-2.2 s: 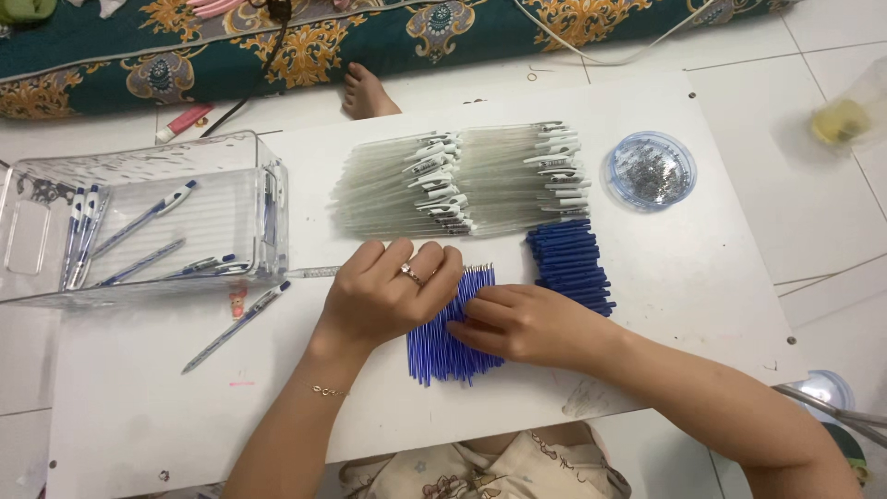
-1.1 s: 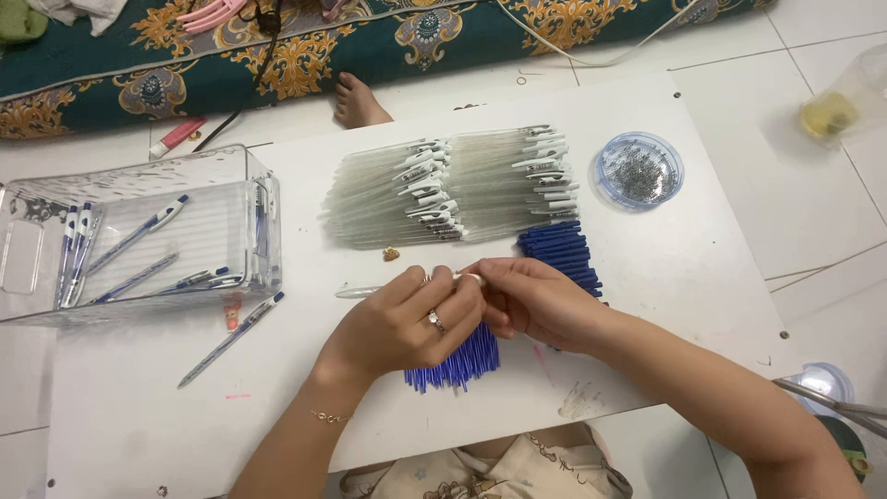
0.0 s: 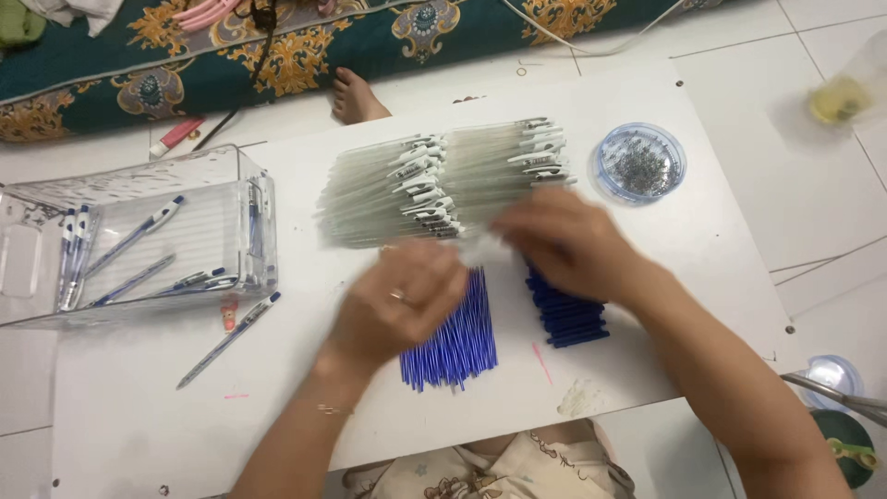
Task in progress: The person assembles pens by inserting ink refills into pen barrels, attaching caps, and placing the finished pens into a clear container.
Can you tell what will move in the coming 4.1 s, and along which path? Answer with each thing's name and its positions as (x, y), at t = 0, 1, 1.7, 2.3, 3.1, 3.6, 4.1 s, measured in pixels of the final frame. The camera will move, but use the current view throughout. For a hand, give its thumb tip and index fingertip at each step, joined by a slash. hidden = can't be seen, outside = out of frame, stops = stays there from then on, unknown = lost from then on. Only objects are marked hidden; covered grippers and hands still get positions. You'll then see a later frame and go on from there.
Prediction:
clear pen barrel with white clip: (427, 261) (499, 130) (498, 123) (498, 120) hidden hidden hidden
clear pen with white clip: (229, 340) (251, 345) (403, 251) (400, 262) (431, 279) (440, 288) (443, 293)
left hand: (454, 256)/(460, 270) (284, 331)/(277, 313) (439, 240)/(451, 223) (439, 252)/(449, 234) (472, 275)/(473, 259) (473, 279)/(481, 271) (465, 278)/(482, 272)
right hand: (513, 235)/(495, 228) (544, 131)/(528, 134) (551, 111)/(527, 126) (578, 98)/(548, 109) (471, 263)/(475, 279) (497, 248)/(487, 265) (505, 256)/(489, 265)

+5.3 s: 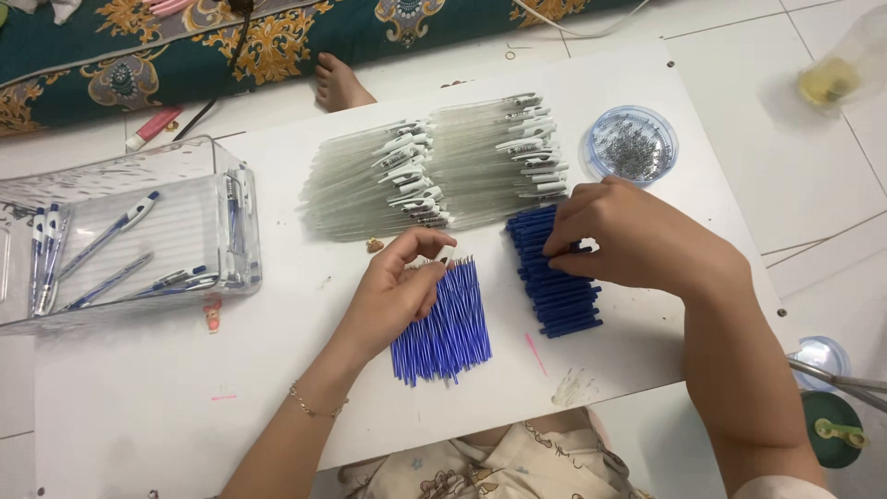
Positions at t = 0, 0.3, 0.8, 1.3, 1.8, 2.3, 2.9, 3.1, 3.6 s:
clear pen with white clip: (423, 274) (427, 271) (507, 261) (659, 130) (606, 131) (587, 106) (485, 102) (476, 87) hidden
dark blue pen plunger: (568, 248) (552, 232) hidden hidden hidden hidden hidden hidden hidden
thin blue ink refill: hidden hidden hidden (490, 267) (477, 275) (414, 333) hidden hidden hidden
left hand: (441, 264)/(454, 252) (442, 254)/(455, 219) (439, 257)/(458, 251) (476, 286)/(501, 291) (480, 294)/(484, 297) (415, 347)/(409, 374) (203, 306)/(191, 320) (109, 220)/(92, 192) (124, 226)/(90, 199)
right hand: (554, 263)/(550, 263) (543, 244)/(542, 241) (487, 268)/(468, 258) (669, 119)/(621, 135) (569, 156)/(563, 157) (605, 119)/(583, 89) (492, 114)/(483, 119) (470, 69)/(450, 44) (526, 25)/(523, 44)

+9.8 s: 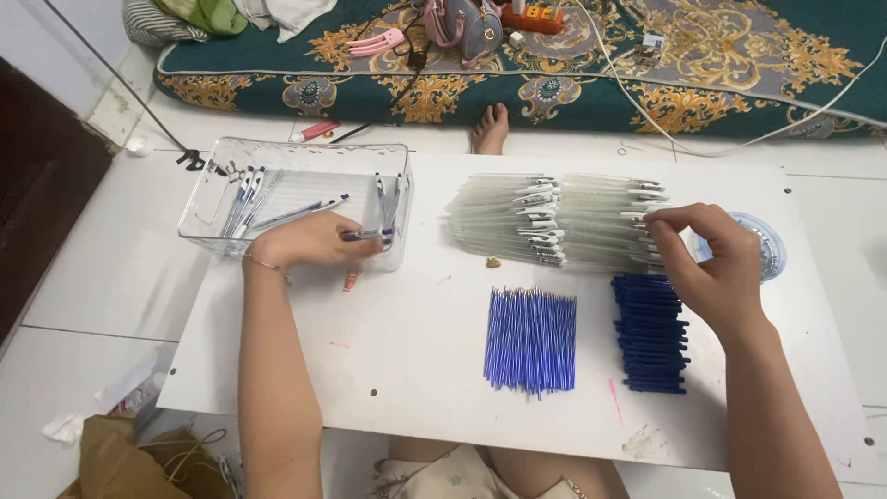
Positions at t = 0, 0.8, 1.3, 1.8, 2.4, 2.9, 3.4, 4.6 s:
bunch of blue and white pens: (346, 237) (406, 318) stops
bunch of blue and white pens: (389, 202) (389, 202) (389, 202) (387, 206) (383, 203) (309, 213) (296, 221) (258, 211)
left hand: (389, 242)/(351, 271) (459, 310)/(416, 292) (388, 192)/(337, 175) (400, 208)/(373, 201) (385, 213)/(373, 210) (329, 239)/(324, 225) (311, 243)/(299, 228) (257, 219)/(260, 238)
right hand: (663, 221)/(649, 224) (656, 229)/(644, 228) (657, 234)/(647, 231) (658, 237)/(646, 239) (641, 249)/(635, 251) (638, 251)/(632, 250) (638, 252)/(632, 251) (632, 259)/(628, 255)

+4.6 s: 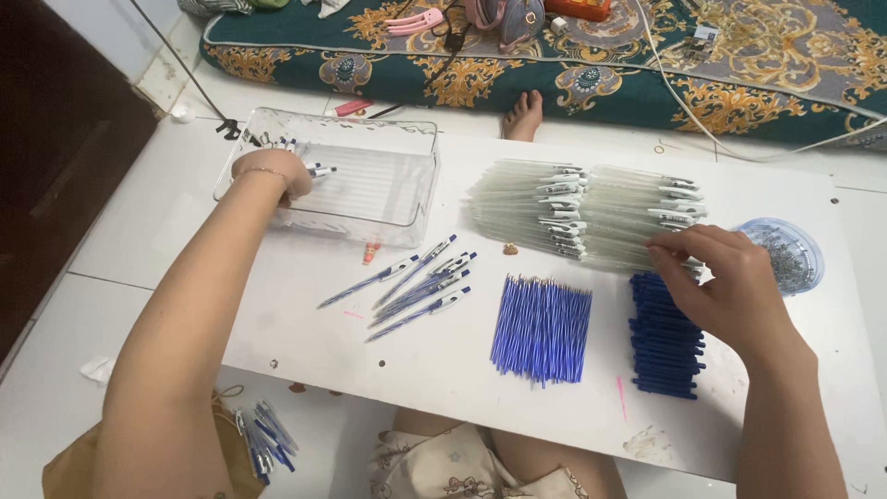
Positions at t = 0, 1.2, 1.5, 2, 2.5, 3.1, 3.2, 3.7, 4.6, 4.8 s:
bunch of blue and white pens: (292, 177) (287, 184) (263, 181) (276, 197) (231, 148) (384, 263) (393, 272) (391, 271) (406, 272) (406, 272)
left hand: (291, 185)/(292, 204) (286, 193)/(283, 204) (289, 211)/(267, 201) (286, 231)/(272, 205) (241, 158)/(219, 158) (371, 246)/(387, 232) (425, 270)/(406, 238) (413, 250)/(410, 235) (287, 179)/(309, 191) (292, 169)/(286, 171)

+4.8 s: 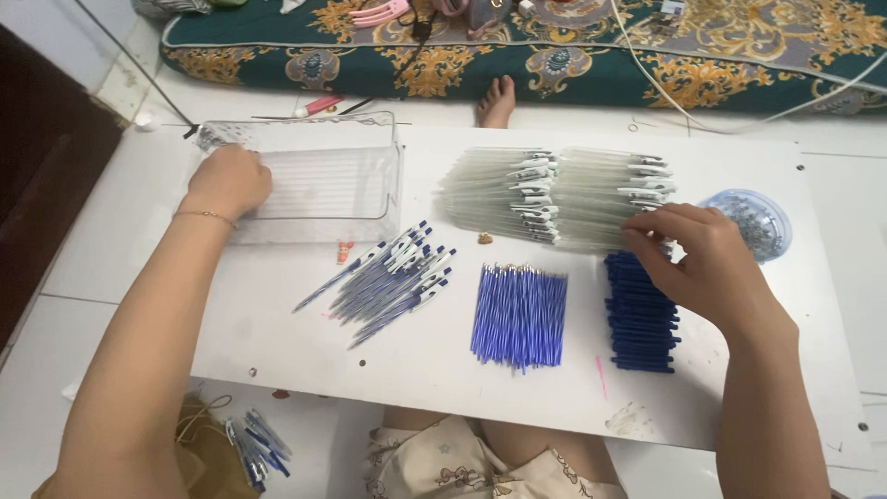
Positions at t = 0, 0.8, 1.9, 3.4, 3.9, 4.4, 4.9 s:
small bunch of blue and white pens: (236, 173) (196, 126) (400, 274) (419, 289) stops
dark blue pen plunger: hidden hidden hidden hidden (600, 239) (720, 218) (661, 260)
left hand: (257, 172)/(253, 175) (219, 143)/(206, 142) (409, 273)/(413, 252) (563, 245)/(582, 237) (548, 252)/(574, 244) (543, 250)/(566, 243) (548, 259)/(571, 250)
right hand: (633, 234)/(629, 236) (687, 201)/(680, 204) (558, 269)/(552, 266) (597, 230)/(590, 240) (632, 225)/(620, 219) (757, 213)/(734, 205) (687, 272)/(672, 261)

